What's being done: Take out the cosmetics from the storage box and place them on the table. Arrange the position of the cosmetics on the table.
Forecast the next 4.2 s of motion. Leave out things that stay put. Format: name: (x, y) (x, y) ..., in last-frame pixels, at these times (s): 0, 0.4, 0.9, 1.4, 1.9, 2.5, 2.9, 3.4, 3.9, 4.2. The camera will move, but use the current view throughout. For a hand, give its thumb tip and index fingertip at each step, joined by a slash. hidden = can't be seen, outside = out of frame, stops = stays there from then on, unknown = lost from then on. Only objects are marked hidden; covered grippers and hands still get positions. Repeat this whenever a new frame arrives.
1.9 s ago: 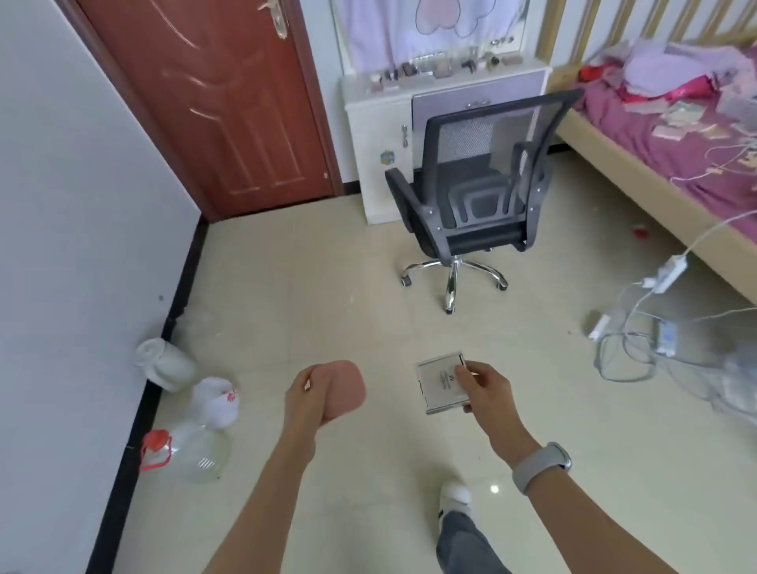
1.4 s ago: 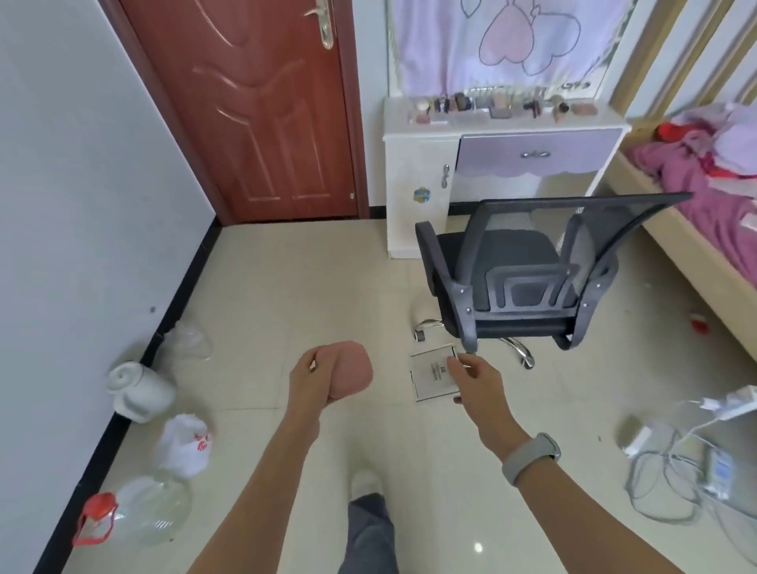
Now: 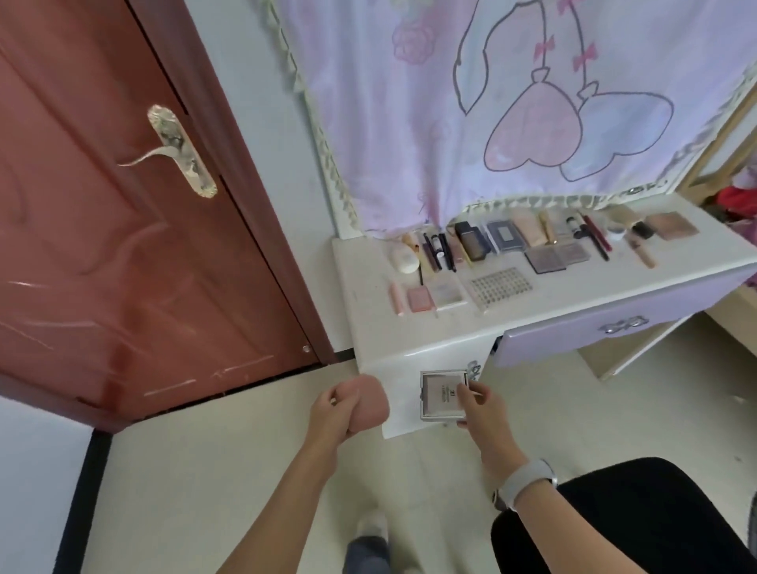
rounded pink compact: (367, 401) (426, 302) (535, 279) (581, 274) (584, 273) (592, 281) (595, 274) hidden hidden hidden
square silver-edged compact: (444, 395) (490, 318) (594, 289) (613, 272) (611, 267) (619, 273) (626, 273) hidden hidden hidden
white egg-shaped bottle: (405, 258) (405, 258) (405, 258) (405, 258) (405, 258) (405, 258) (405, 258) (397, 257) (419, 241) (436, 244)
small white domed cap: hidden hidden hidden hidden hidden hidden hidden (397, 245) (428, 227) (451, 231)
left hand: (354, 393)/(347, 385) (421, 294)/(417, 287) (532, 272)/(528, 263) (577, 273)/(561, 263) (575, 271)/(561, 265) (572, 277)/(559, 270) (439, 266)/(430, 259) (409, 254)/(381, 255) (428, 244)/(414, 230) (441, 242)/(432, 225)
right hand: (458, 386)/(458, 383) (509, 317)/(508, 314) (613, 281)/(612, 283) (625, 265)/(617, 270) (619, 264)/(615, 259) (617, 272)/(611, 259) (504, 252)/(492, 248) (447, 226)/(436, 224) (439, 224)/(427, 215) (442, 229)/(446, 234)

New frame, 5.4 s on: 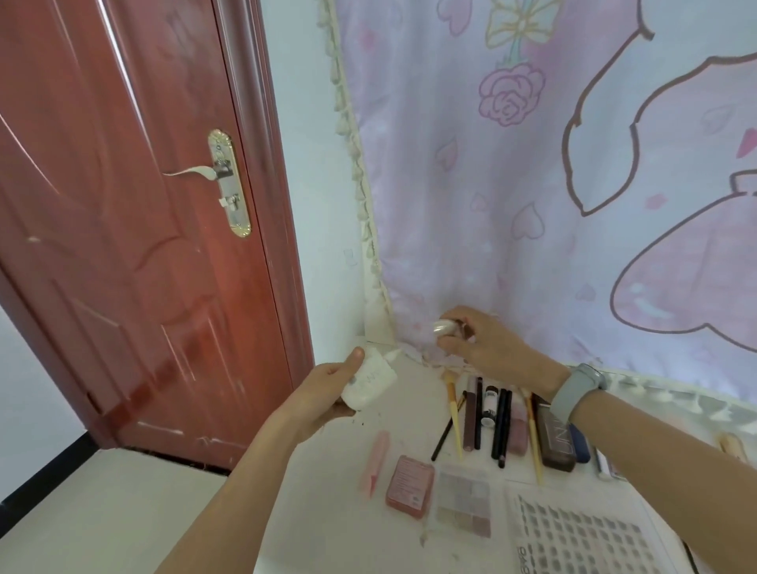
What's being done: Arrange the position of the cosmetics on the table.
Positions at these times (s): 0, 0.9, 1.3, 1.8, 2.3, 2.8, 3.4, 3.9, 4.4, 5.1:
white egg-shaped bottle: (369, 380) (385, 340) stops
small white domed cap: (447, 329) (405, 365) (404, 361) (414, 357) (411, 365) (410, 361) (413, 354) stops
slim pink lipstick: (374, 466) (374, 466) (374, 466) (374, 466) (374, 466) (374, 466) (374, 466) (363, 436) (389, 435) (408, 445)
pink lipstick cap: (381, 443) (381, 443) (381, 443) (381, 443) (381, 443) (381, 443) (381, 443) (383, 425) (408, 428) (430, 406)
left hand: (364, 352)/(375, 381) (385, 351)/(381, 334) (380, 350)/(382, 337) (380, 350)/(379, 334) (379, 350)/(379, 335) (378, 349)/(379, 329) (348, 385)/(349, 367) (358, 434)/(367, 426) (377, 420)/(394, 445) (409, 443)/(410, 442)
right hand: (435, 337)/(435, 326) (408, 353)/(421, 358) (410, 366)/(397, 358) (414, 358)/(419, 344) (418, 366)/(407, 348) (426, 360)/(407, 344) (384, 435)/(360, 424) (375, 417)/(377, 419) (417, 421)/(410, 419) (413, 431)/(416, 435)

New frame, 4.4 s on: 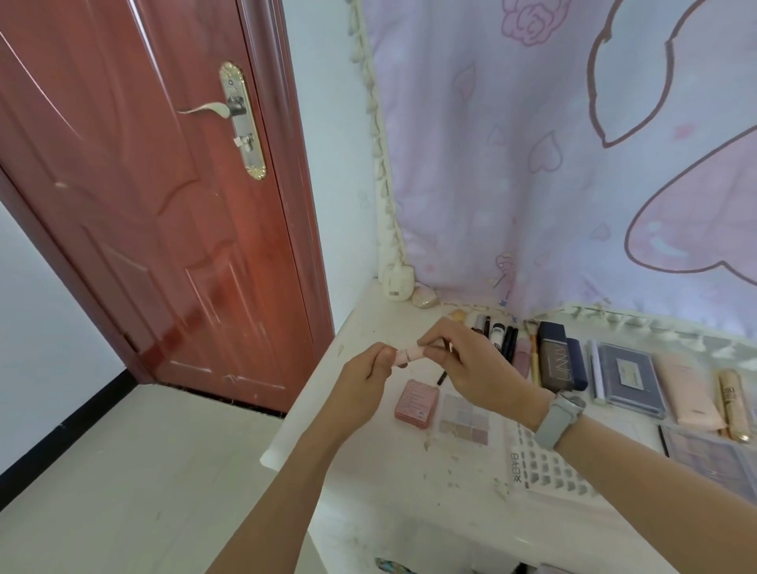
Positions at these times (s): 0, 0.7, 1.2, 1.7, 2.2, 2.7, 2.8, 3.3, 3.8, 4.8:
slim pink lipstick: (399, 357) (415, 366) (359, 338) (387, 295) (399, 295) stops
pink lipstick cap: (416, 353) (438, 336) (452, 325) (420, 299) (414, 309) stops
small pink blush case: (416, 404) (416, 404) (416, 404) (416, 404) (416, 404) (416, 404) (416, 404) (409, 379) (381, 342) (373, 350)
left hand: (388, 345)/(403, 367) (417, 364)/(418, 365) (364, 348)/(373, 337) (389, 307)/(390, 297) (401, 303)/(404, 289) (399, 310)/(395, 294) (388, 318)/(385, 302) (366, 354)/(373, 344) (367, 330)/(390, 335) (362, 331)/(373, 346)
right hand: (425, 345)/(418, 343) (421, 354)/(424, 357) (456, 321)/(458, 319) (419, 299)/(420, 302) (414, 296)/(420, 307) (416, 309)/(419, 311) (402, 345)/(404, 336) (394, 383)/(384, 352) (383, 363)/(385, 333) (409, 330)/(400, 330)

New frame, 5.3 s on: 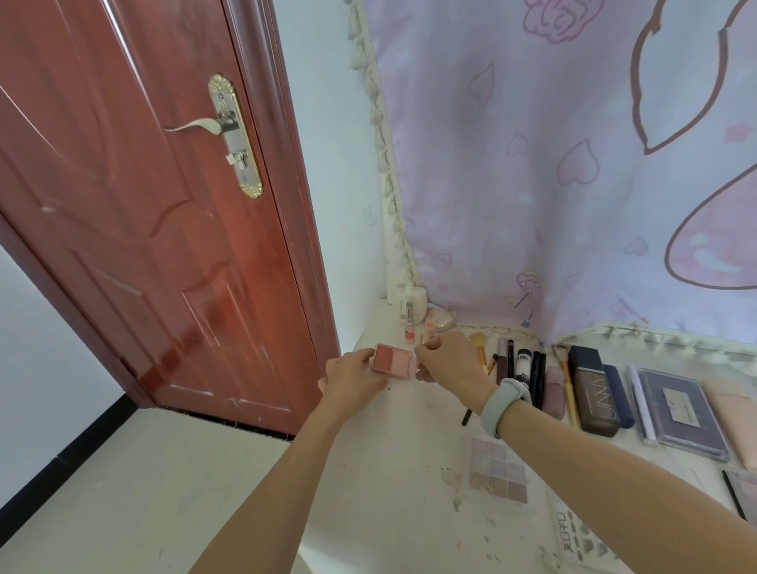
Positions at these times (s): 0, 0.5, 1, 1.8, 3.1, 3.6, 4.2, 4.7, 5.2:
yellow makeup brush: (479, 348) (479, 346) (480, 345) (440, 383) (387, 397) (399, 402) stops
thin black makeup brush: (468, 414) (468, 414) (468, 414) hidden hidden (478, 365) (403, 409) (388, 406) (402, 399)
dark red lip gloss tube: (500, 368) (500, 368) (500, 368) (500, 368) (500, 368) (500, 368) (500, 368) (500, 368) (476, 383)
left hand: (387, 375)/(390, 353) (388, 368)/(370, 348) (392, 393)/(373, 366) (337, 401)/(344, 387) (375, 426)/(354, 390) (375, 426)/(356, 392) (359, 424)/(335, 391) (372, 431)/(374, 397) (408, 422)/(394, 383)
right hand: (421, 350)/(420, 367) (421, 332)/(432, 358) (481, 367)/(485, 352) (443, 388)/(421, 376) (446, 388)/(453, 382) (476, 387)/(474, 388) (434, 400)/(426, 399) (423, 389)/(421, 388) (485, 368)/(490, 358)

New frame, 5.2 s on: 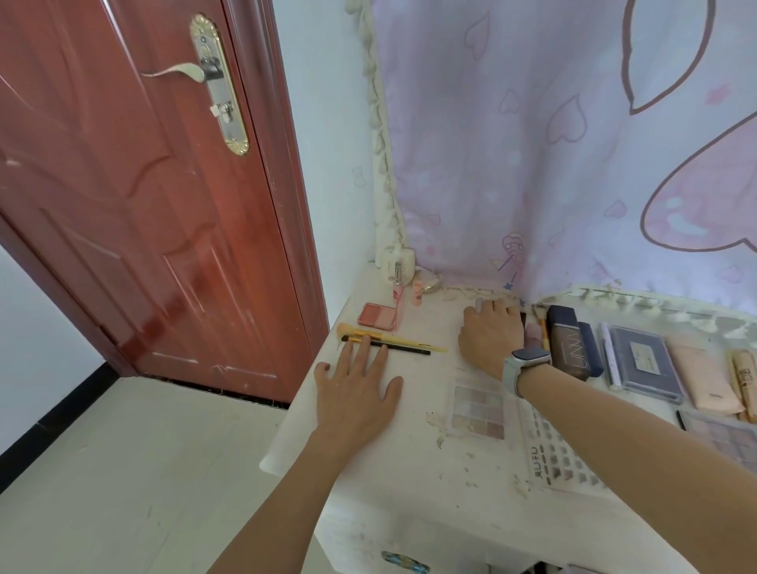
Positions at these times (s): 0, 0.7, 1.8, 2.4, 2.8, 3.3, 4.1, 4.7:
dark red lip gloss tube: (459, 342) (423, 359) (413, 339) (384, 367) (402, 396) (324, 373) (340, 384) (336, 384)
lip gloss wand with white handle: (481, 310) (470, 317) (457, 327) (434, 362) (442, 377) (471, 330) (383, 380) (353, 399)
left hand: (395, 374)/(382, 339) (411, 370)/(407, 343) (349, 324)/(367, 362) (325, 337)/(328, 385) (405, 404)/(391, 372) (318, 372)/(326, 376) (335, 392)/(330, 382) (332, 404)/(328, 400)
right hand: (469, 326)/(474, 317) (440, 337)/(441, 331) (461, 323)/(449, 319) (429, 340)/(417, 361) (440, 348)/(425, 367) (485, 320)/(467, 317) (389, 378)/(393, 379) (361, 395)/(365, 391)

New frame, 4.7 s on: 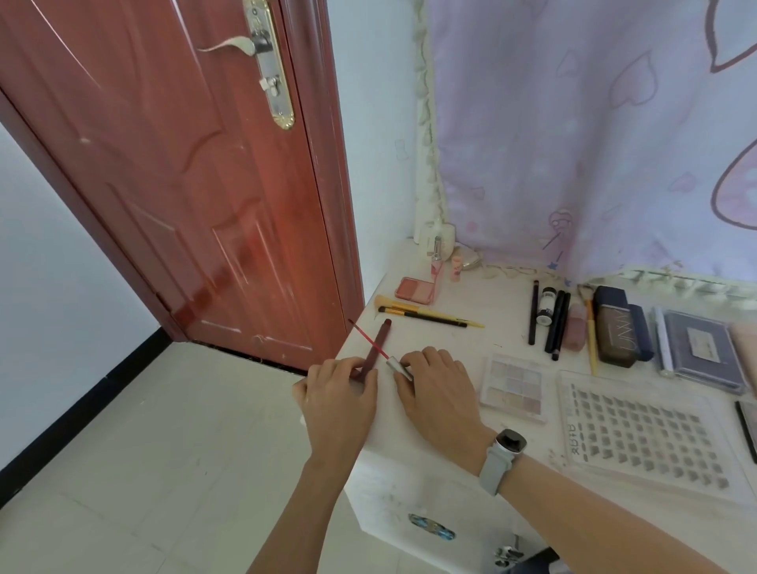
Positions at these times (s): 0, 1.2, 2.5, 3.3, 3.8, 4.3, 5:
clear nine-shade eyeshadow palette: (515, 387) (509, 386) (507, 344) (497, 374) (458, 384) (449, 356) (434, 351)
left hand: (369, 371)/(365, 367) (413, 372)/(410, 350) (505, 333)/(501, 323) (482, 345)/(504, 357) (450, 371)/(421, 341) (456, 382)/(448, 354) (479, 423)/(478, 406)
right hand: (397, 364)/(401, 361) (490, 412)/(478, 346) (513, 374)/(493, 329) (520, 342)/(497, 331) (494, 308)/(480, 314) (503, 333)/(501, 345) (510, 357)/(511, 372)

